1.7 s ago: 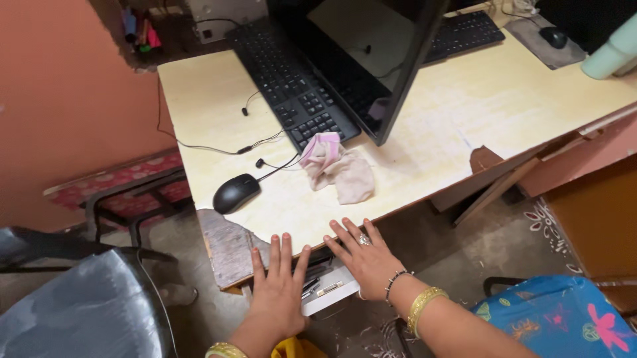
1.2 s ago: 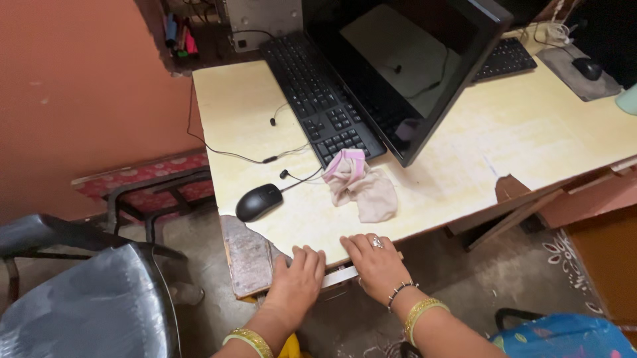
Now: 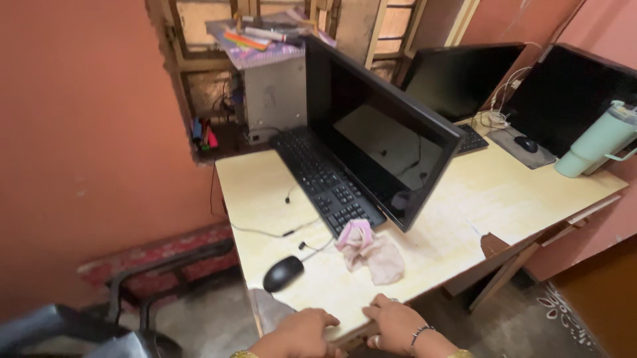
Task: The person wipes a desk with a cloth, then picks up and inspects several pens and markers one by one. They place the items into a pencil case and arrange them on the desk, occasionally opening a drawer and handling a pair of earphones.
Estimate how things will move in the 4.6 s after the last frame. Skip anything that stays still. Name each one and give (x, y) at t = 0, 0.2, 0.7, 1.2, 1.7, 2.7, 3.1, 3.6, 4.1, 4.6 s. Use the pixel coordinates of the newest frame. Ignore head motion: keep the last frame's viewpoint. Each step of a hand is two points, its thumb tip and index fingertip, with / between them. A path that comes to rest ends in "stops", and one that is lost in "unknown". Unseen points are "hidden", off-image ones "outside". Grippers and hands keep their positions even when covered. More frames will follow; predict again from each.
pale pink cloth: (370, 252) (370, 252) (363, 253) (381, 292) (374, 268) stops
black wired earphones: (289, 233) (289, 233) (289, 233) (296, 245) (285, 188) (323, 111) (359, 123) (407, 159) (388, 152) (360, 187)
left hand: (335, 357)/(333, 327) (315, 315)/(317, 292) (285, 240)/(285, 225) (281, 258)/(283, 257) (282, 201)/(281, 203) (294, 60)/(296, 63) (324, 96)/(323, 97) (398, 164)/(397, 178) (353, 165)/(353, 172) (345, 203)/(349, 198)
right hand: (371, 347)/(364, 312) (366, 329)/(367, 312) (358, 271)/(376, 243) (385, 301)/(386, 291) (315, 219)/(322, 197) (369, 181)/(359, 192) (418, 204)/(404, 215) (439, 174)/(423, 190) (469, 179)/(449, 182) (396, 169)/(389, 162)

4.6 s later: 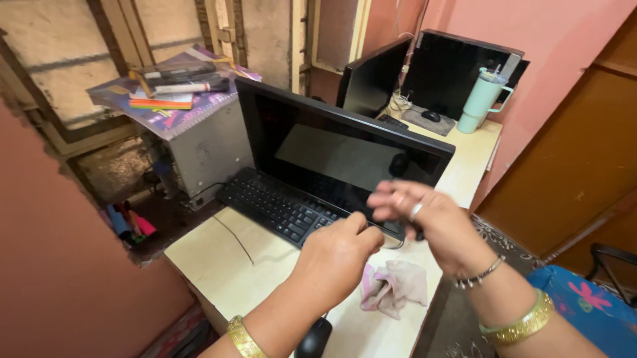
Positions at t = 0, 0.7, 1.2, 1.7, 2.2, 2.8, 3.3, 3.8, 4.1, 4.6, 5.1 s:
black wired earphones: (393, 234) (375, 210) (348, 224) (322, 225) (305, 207) (250, 256) (212, 256) (227, 259) (231, 259) (218, 248) (229, 246)
left hand: (372, 250)/(374, 243) (362, 210)/(373, 202) (338, 248)/(342, 239) (303, 211)/(306, 214) (294, 231)/(295, 216) (234, 253)/(218, 235) (197, 250)/(217, 250) (226, 254)/(230, 259) (223, 260)/(226, 262) (206, 245)/(212, 244) (206, 231)/(209, 237)
right hand: (403, 195)/(386, 188) (400, 179)/(387, 174) (353, 211)/(344, 219) (340, 202)/(324, 219) (310, 190)/(298, 195) (245, 245)/(249, 262) (212, 233)/(204, 246) (228, 242)/(226, 251) (232, 243)/(231, 249) (249, 236)/(248, 238) (250, 235)/(247, 240)

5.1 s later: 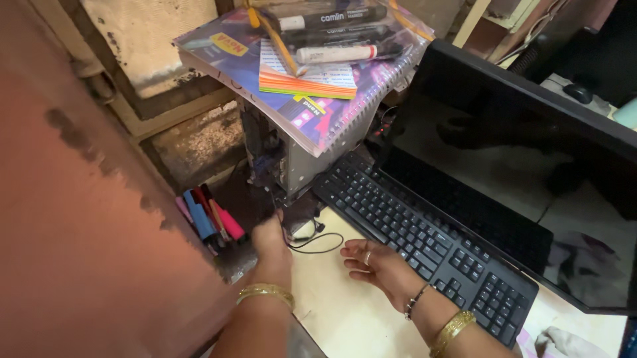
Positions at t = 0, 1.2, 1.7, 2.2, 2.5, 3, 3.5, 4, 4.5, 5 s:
pale pink cloth: (565, 344) hidden hidden hidden hidden hidden hidden hidden hidden outside
clear yellow-edged pencil case with pens: (333, 32) (333, 32) (357, 8) outside outside outside (628, 231) (592, 265) outside outside
multicoloured sticky note pad: (308, 76) (308, 76) (308, 76) (308, 76) (308, 76) (308, 76) (338, 27) (492, 80) (474, 346) outside
left hand: (280, 211)/(283, 220) (308, 197)/(292, 183) (385, 64)/outside outside outside (614, 114)/(601, 7) (317, 60)/(312, 47) (423, 54)/(405, 65) (438, 309)/(431, 305) outside
right hand: (358, 249)/(347, 249) (465, 231)/(435, 222) (531, 192)/(485, 179) (484, 159)/(448, 152) (477, 102)/(429, 99) outside/(542, 27) outside/(620, 186) outside/(565, 232) outside outside

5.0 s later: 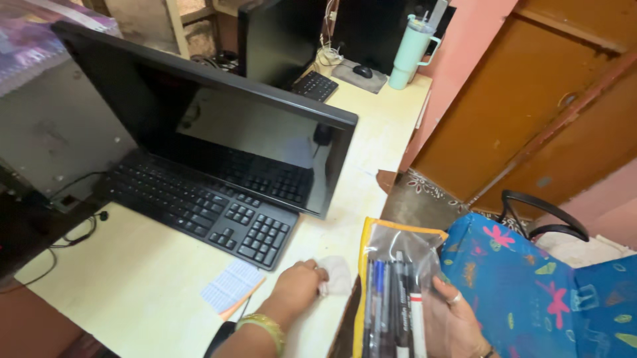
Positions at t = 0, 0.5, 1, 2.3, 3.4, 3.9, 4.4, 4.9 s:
pale pink cloth: (335, 275) (355, 253) (375, 294) (361, 302) (318, 234) (305, 263) (280, 293) (309, 255)
clear yellow-edged pencil case with pens: (398, 293) (357, 275) (348, 264) (369, 248) (333, 267) (351, 250) (293, 231) (341, 295)
left hand: (315, 287)/(325, 279) (368, 298)/(377, 253) (379, 353)/(392, 301) outside/(383, 301) (329, 246)/(329, 213) (317, 297)/(316, 247) (292, 256)/(286, 247) (332, 270)/(316, 219)
right hand: (436, 280)/(391, 275) (386, 257)/(346, 259) (392, 259)/(347, 248) (408, 244)/(355, 262) (339, 274)/(323, 259) (384, 234)/(338, 234) (339, 236)/(336, 202) (346, 241)/(310, 236)

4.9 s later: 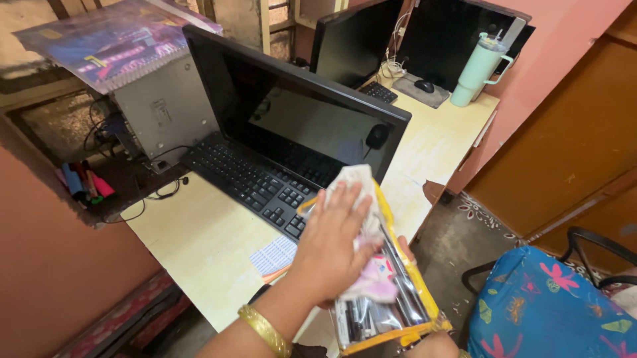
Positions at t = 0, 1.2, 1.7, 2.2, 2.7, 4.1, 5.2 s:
pale pink cloth: (360, 234) (348, 243) (334, 232) (354, 272) (387, 302) (353, 267) (335, 311)
clear yellow-edged pencil case with pens: (383, 278) (365, 267) (368, 276) (385, 259) (385, 256) (389, 265) (382, 262)
left hand: (379, 252)/(372, 203) (361, 265)/(359, 222) (337, 243)/(328, 206) (363, 287)/(358, 244) (382, 331)/(404, 303) (363, 272)/(357, 230) (349, 275)/(347, 262)
right hand: (395, 231)/(362, 223) (385, 233)/(350, 232) (390, 237)/(352, 238) (404, 230)/(372, 230) (409, 241)/(374, 239) (430, 245)/(391, 241) (395, 253)/(401, 245)

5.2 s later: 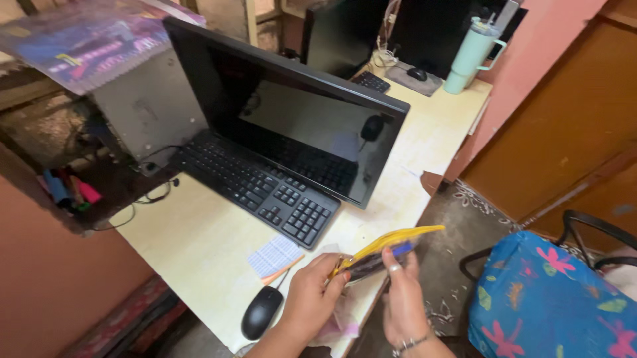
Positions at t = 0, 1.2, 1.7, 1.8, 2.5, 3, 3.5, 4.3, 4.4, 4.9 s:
clear yellow-edged pencil case with pens: (378, 257) (358, 253) (363, 254) (366, 255) (334, 256) (332, 276) (339, 264) (333, 265) (329, 261) (324, 256)
left hand: (346, 272)/(343, 259) (328, 267)/(326, 257) (326, 264)/(326, 256) (328, 266)/(326, 258) (291, 250)/(292, 243) (324, 283)/(318, 266) (320, 298)/(323, 262) (311, 288)/(316, 254) (309, 283)/(310, 259) (300, 260)/(309, 248)
right hand: (391, 247)/(398, 238) (340, 266)/(337, 254) (331, 284)/(333, 269) (337, 276)/(334, 270) (409, 250)/(406, 239) (344, 270)/(339, 263) (347, 247)/(343, 246) (333, 253)/(323, 238) (338, 251)/(325, 235) (317, 227)/(314, 217)

